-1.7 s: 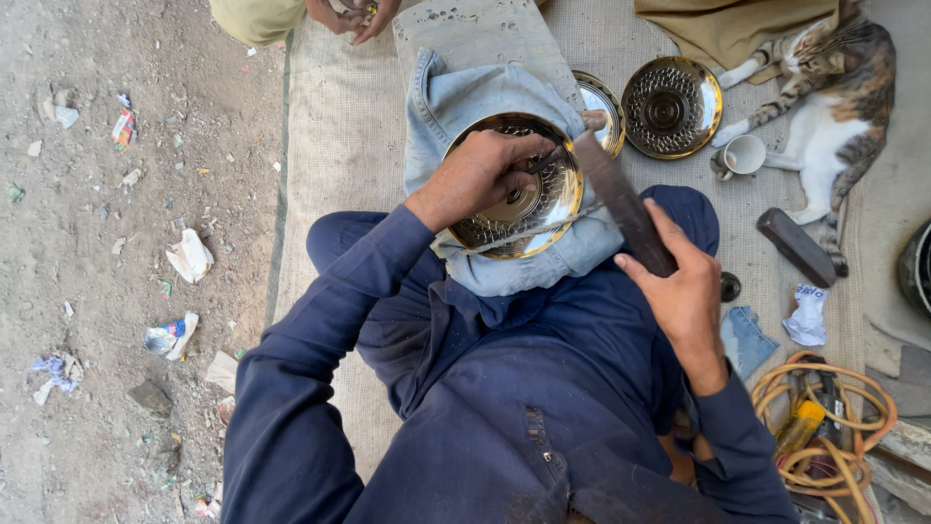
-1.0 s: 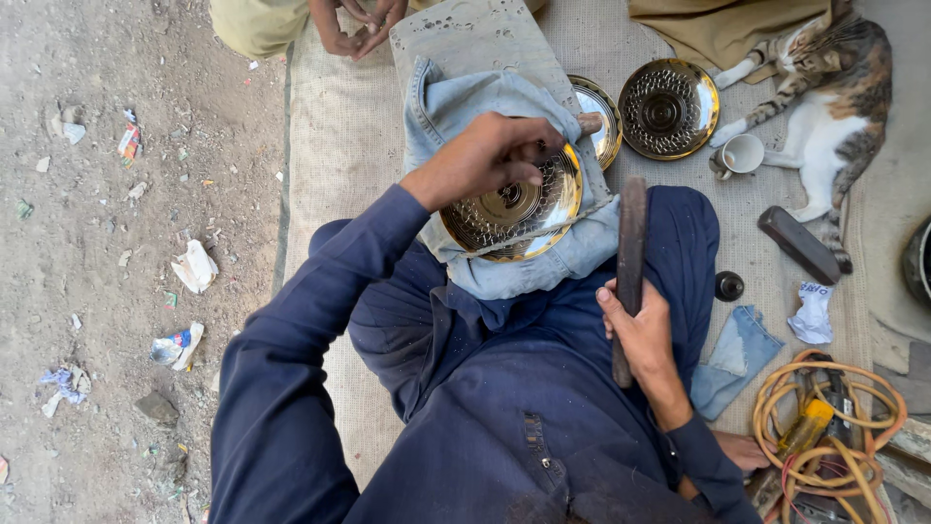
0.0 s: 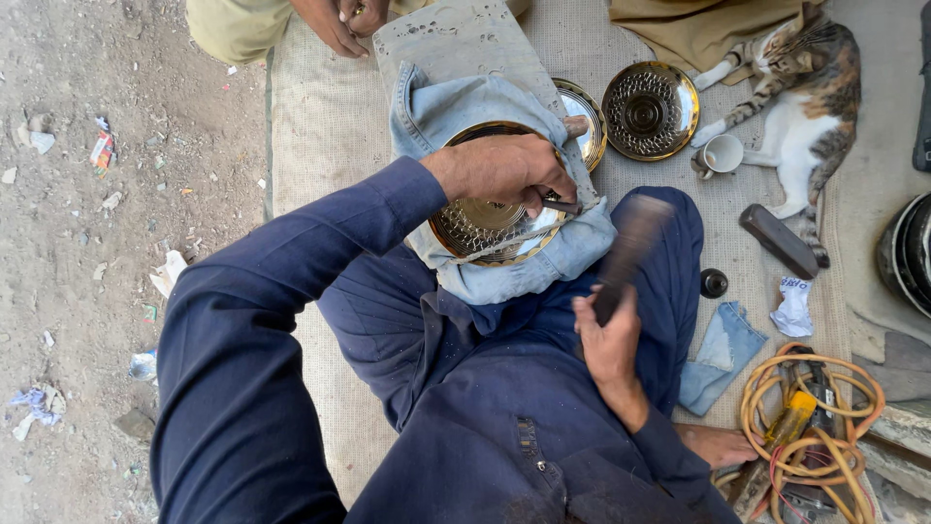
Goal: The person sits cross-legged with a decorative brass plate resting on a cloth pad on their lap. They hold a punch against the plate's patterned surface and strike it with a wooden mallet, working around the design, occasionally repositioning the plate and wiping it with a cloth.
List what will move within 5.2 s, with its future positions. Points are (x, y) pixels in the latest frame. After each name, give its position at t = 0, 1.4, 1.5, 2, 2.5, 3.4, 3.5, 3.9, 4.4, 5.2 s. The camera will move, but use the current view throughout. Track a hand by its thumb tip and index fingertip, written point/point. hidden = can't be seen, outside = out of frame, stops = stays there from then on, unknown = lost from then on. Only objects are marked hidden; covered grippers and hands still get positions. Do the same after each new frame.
dark wooden mallet stick: (618, 277) (609, 275) (610, 275) (616, 276) (584, 270) (592, 256) (622, 262) (615, 228) (625, 133) (596, 139)
small metal punch: (560, 205) (546, 195) (547, 197) (543, 200) (540, 203) (545, 182) (544, 186) (536, 168) (502, 150) (487, 150)
left hand: (533, 218)/(577, 202) (524, 212)/(568, 191) (523, 211)/(568, 193) (524, 215)/(563, 200) (519, 212)/(559, 200) (525, 200)/(565, 175) (523, 200)/(566, 177) (521, 193)/(553, 160) (513, 174)/(521, 132) (506, 170)/(499, 127)
right hand: (567, 298)/(590, 295) (576, 294)/(590, 292) (578, 294)/(592, 291) (568, 299)/(591, 291) (563, 302)/(586, 294) (579, 289)/(615, 254) (586, 283)/(623, 251) (595, 265)/(634, 224) (605, 203)/(633, 124) (605, 181)/(613, 99)

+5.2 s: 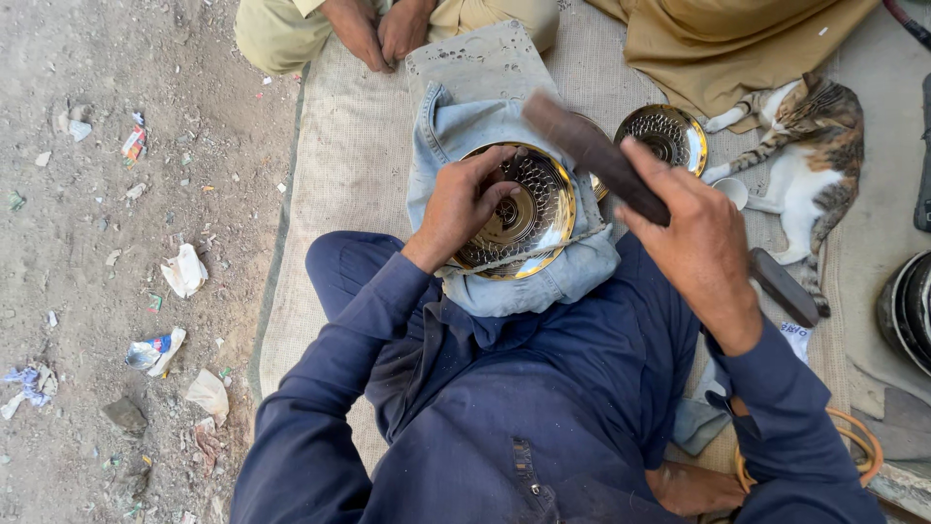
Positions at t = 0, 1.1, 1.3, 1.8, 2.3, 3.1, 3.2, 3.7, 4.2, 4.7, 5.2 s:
dark wooden mallet stick: (607, 166) (621, 172) (597, 168) (572, 145) (626, 178) (582, 148) (588, 147) (561, 141) (593, 172) (606, 156) (622, 194)
small metal punch: (502, 170) (516, 175) (507, 170) (483, 174) (483, 183) (482, 179) (484, 181) (485, 175) (505, 173) (523, 165) (532, 174)
left hand: (519, 191)/(516, 149) (523, 196)/(532, 157) (518, 190)/(516, 151) (501, 189)/(485, 157) (501, 192)/(482, 162) (508, 183)/(483, 163) (508, 185)/(485, 166) (513, 184)/(489, 163) (530, 183)/(512, 158) (535, 188)/(528, 150) (541, 194)/(537, 155)
right hand: (613, 207)/(625, 130) (618, 216)/(633, 152) (615, 210)/(617, 141) (599, 200)/(571, 136) (597, 201)/(566, 135) (611, 183)/(580, 110) (627, 174)/(574, 117) (597, 193)/(561, 121) (617, 212)/(606, 134) (619, 213)/(629, 129) (632, 243)/(649, 163)

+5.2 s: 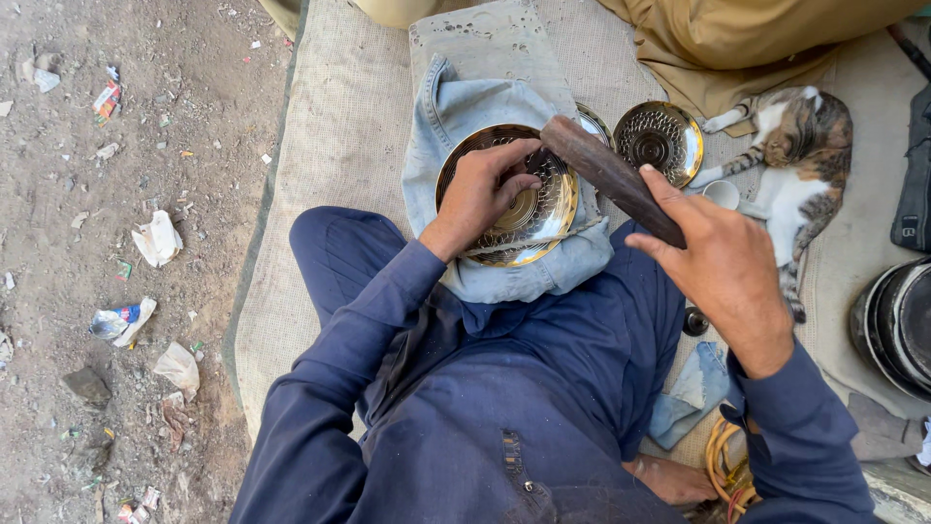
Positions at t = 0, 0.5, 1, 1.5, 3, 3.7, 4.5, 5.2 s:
dark wooden mallet stick: (621, 188) (629, 192) (613, 178) (620, 203) (625, 291) (613, 306) (625, 305) (640, 227)
small metal punch: (531, 162) (515, 160) (518, 158) (526, 169) (562, 206) (568, 203) (567, 210) (545, 166)
left hand: (538, 182)/(537, 142) (528, 184)/(523, 146) (529, 185)/(524, 141) (535, 195)/(546, 153) (540, 224)/(575, 203) (547, 211)/(588, 201) (542, 216)/(584, 211) (536, 190)/(559, 155)
right hand: (626, 238)/(650, 157) (638, 243)/(668, 161) (618, 232)/(635, 145) (623, 256)/(653, 176) (595, 316)/(634, 285) (578, 326)/(591, 325) (578, 318)/(598, 315) (606, 275)/(635, 255)

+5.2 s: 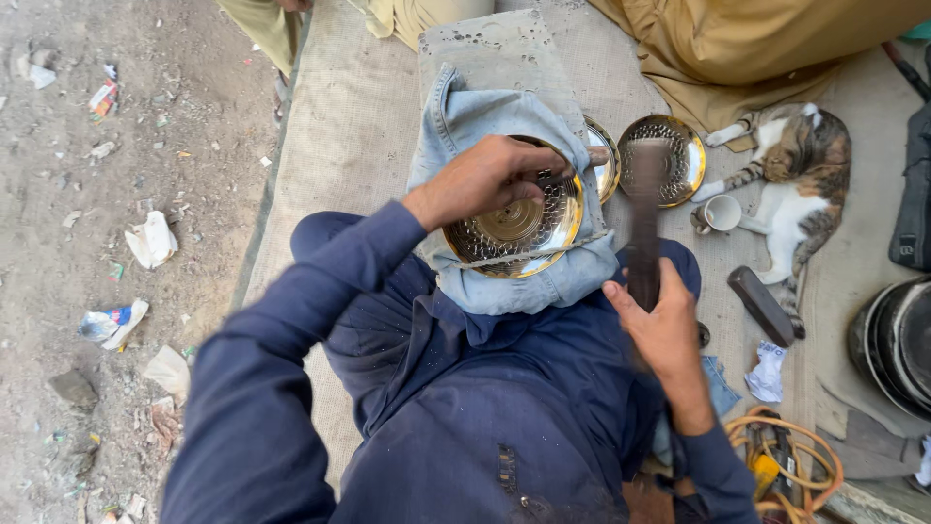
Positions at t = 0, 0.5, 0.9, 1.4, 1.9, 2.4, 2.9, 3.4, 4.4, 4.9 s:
dark wooden mallet stick: (643, 240) (605, 178) (639, 167) (595, 147) (635, 174) (609, 176) (595, 174) (597, 159) (616, 197) (636, 229)
small metal punch: (550, 178) (475, 173) (480, 183) (494, 161) (497, 165) (508, 173) (491, 181) (485, 170) (473, 196) (539, 188)
left hand: (540, 201)/(564, 167) (504, 177)/(485, 160) (513, 171)/(489, 160) (521, 175)/(502, 148) (513, 181)/(499, 145) (512, 192)/(509, 153) (509, 188)/(496, 155) (502, 185)/(482, 156) (492, 190)/(471, 177) (539, 211)/(556, 173)
right hand: (608, 287)/(638, 268) (616, 218)/(622, 145) (612, 193)/(573, 128) (619, 202)/(597, 126) (654, 227)/(671, 138) (634, 220)/(631, 144) (613, 212)/(598, 139) (590, 205)/(572, 116) (585, 230)/(556, 154) (603, 280)/(625, 266)

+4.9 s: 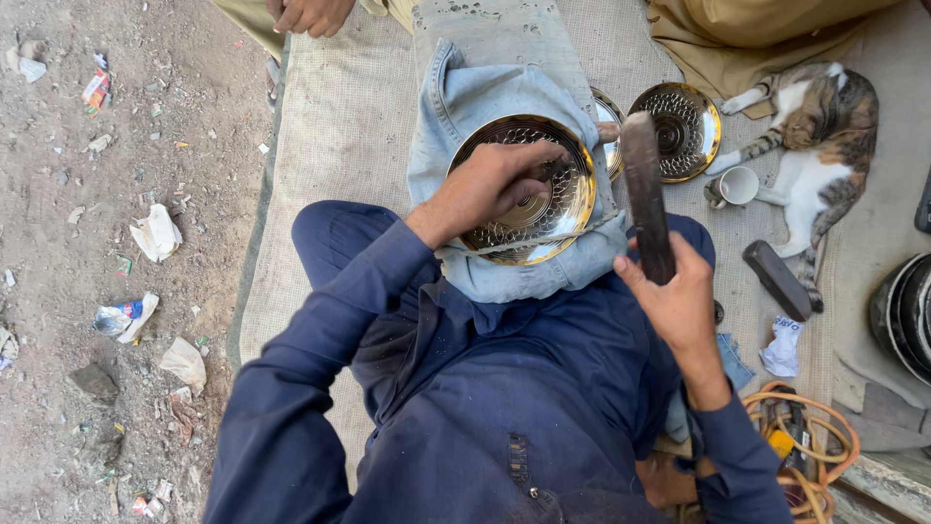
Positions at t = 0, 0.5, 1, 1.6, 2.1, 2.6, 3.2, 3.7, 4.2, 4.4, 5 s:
dark wooden mallet stick: (649, 207) (698, 261) (633, 306) (600, 285) (687, 297) (707, 284) (689, 272) (701, 274) (705, 278) (701, 282) (700, 288)
small metal punch: (545, 169) (569, 185) (570, 217) (569, 215) (452, 68) (336, 175) (306, 154) (305, 168) (325, 161) (333, 159) (359, 150)
left hand: (547, 193)/(563, 152) (554, 207)/(585, 173) (549, 227)/(590, 212) (541, 228)/(583, 214) (473, 92)/(481, 48) (357, 128)/(349, 120) (341, 145)/(301, 134) (332, 152)/(332, 148) (323, 145)/(297, 136) (323, 157)/(314, 152) (375, 159)/(375, 141)
right hand: (615, 261)/(637, 246) (634, 278)/(648, 276) (584, 328)/(601, 324) (567, 313)/(586, 312) (661, 300)/(662, 312) (702, 260)/(681, 282) (681, 251)/(664, 272) (695, 255)/(674, 277) (705, 262)/(678, 278) (703, 269)/(674, 283) (700, 279)/(668, 284)

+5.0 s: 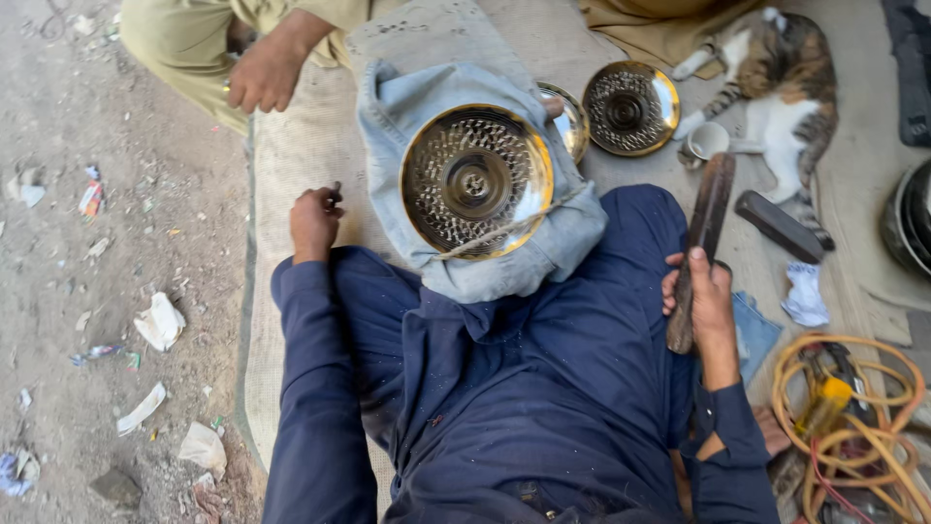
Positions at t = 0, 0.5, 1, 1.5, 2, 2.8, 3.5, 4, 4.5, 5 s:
dark wooden mallet stick: (700, 252) (699, 255) (686, 250) (671, 243) (657, 211) (603, 150) (612, 145) (656, 219) (611, 165) (588, 142)
small metal punch: (333, 194) (274, 225) (344, 253) (419, 183) (441, 182) (444, 182) (488, 162) (531, 183) (501, 163) (442, 179)
left hand: (350, 199)/(347, 181) (284, 217)/(282, 232) (358, 254)/(351, 241) (431, 178)/(404, 156) (463, 186)/(431, 159) (474, 187)/(441, 165) (499, 185)/(490, 140) (519, 204)/(546, 162) (505, 187)/(509, 140) (471, 181)/(443, 169)
right hand: (697, 242)/(667, 257) (685, 255)/(670, 266) (659, 258)/(666, 259) (635, 265)/(649, 254) (630, 254)/(662, 214) (575, 176)/(538, 104) (612, 182)/(605, 99) (628, 249)/(673, 199) (626, 213)/(619, 143) (556, 180)/(514, 113)

